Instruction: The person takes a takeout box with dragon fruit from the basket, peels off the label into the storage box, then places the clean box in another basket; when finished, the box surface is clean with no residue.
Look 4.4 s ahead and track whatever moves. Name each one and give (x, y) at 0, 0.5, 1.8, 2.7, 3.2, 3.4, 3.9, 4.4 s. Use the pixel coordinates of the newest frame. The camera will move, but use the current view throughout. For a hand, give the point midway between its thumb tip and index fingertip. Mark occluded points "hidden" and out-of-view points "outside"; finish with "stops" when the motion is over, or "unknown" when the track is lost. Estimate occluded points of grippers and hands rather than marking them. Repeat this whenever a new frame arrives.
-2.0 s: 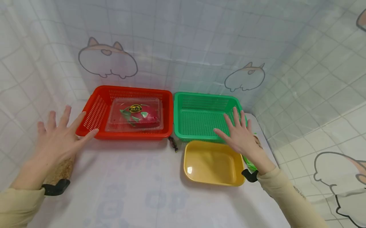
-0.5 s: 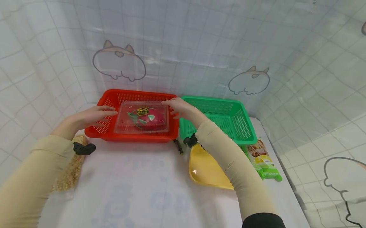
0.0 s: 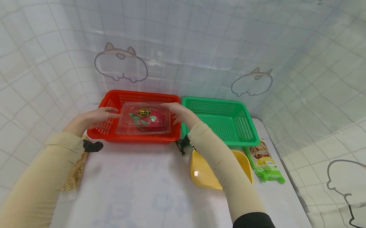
clear plastic takeout box with dragon fruit: (145, 118) (145, 120) (144, 119) (142, 116) (141, 114) stops
black and yellow label sticker: (144, 113) (144, 113) (144, 113) (142, 110) (141, 108) (140, 107) stops
right hand: (157, 106) (156, 110) (154, 111) (156, 108) (158, 104) (158, 103) (161, 101) (163, 101)

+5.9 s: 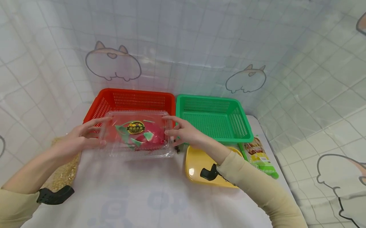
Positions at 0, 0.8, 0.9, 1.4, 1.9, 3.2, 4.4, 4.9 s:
clear plastic takeout box with dragon fruit: (137, 134) (136, 159) (137, 162) (139, 168) stops
black and yellow label sticker: (136, 128) (135, 152) (137, 155) (141, 162) stops
left hand: (101, 128) (101, 150) (104, 153) (113, 159) stops
right hand: (158, 125) (157, 151) (158, 154) (159, 162) (158, 161) (147, 161) (134, 158) (135, 158)

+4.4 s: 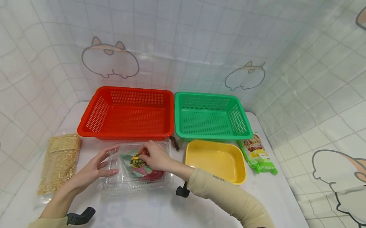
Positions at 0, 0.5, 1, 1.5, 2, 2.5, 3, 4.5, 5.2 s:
black and yellow label sticker: (137, 161) (138, 161) (137, 161) (139, 159) (139, 163) (143, 164) (146, 156) (173, 151) (188, 149)
right hand: (133, 157) (134, 157) (135, 156) (136, 154) (135, 159) (140, 159) (142, 156) (165, 152) (181, 152)

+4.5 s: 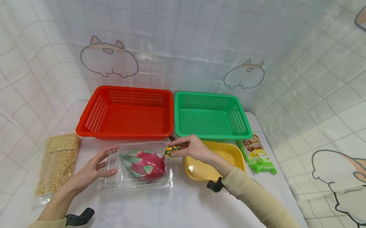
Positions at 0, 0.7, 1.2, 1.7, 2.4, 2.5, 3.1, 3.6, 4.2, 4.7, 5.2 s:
black and yellow label sticker: (172, 151) (187, 149) (196, 151) (197, 153) (195, 154) stops
right hand: (164, 152) (180, 151) (188, 153) (190, 155) (189, 156) (189, 157) (188, 157) (187, 157) (190, 156) (192, 156) (193, 157)

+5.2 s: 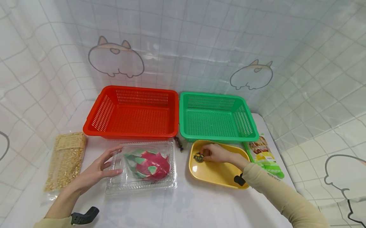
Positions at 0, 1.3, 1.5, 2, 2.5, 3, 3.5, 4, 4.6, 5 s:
right hand: (198, 158) (200, 163) (199, 163) (189, 158) (179, 156) (164, 156) (160, 159) (161, 159) stops

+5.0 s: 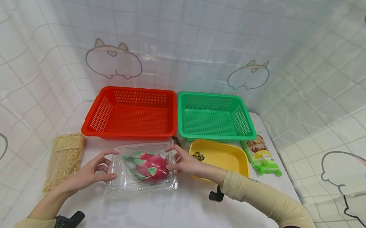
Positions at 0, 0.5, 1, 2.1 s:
clear plastic takeout box with dragon fruit: (142, 168) (142, 168) (145, 166) (168, 147)
left hand: (109, 164) (109, 164) (109, 162) (135, 141)
right hand: (161, 161) (161, 160) (165, 157) (191, 140)

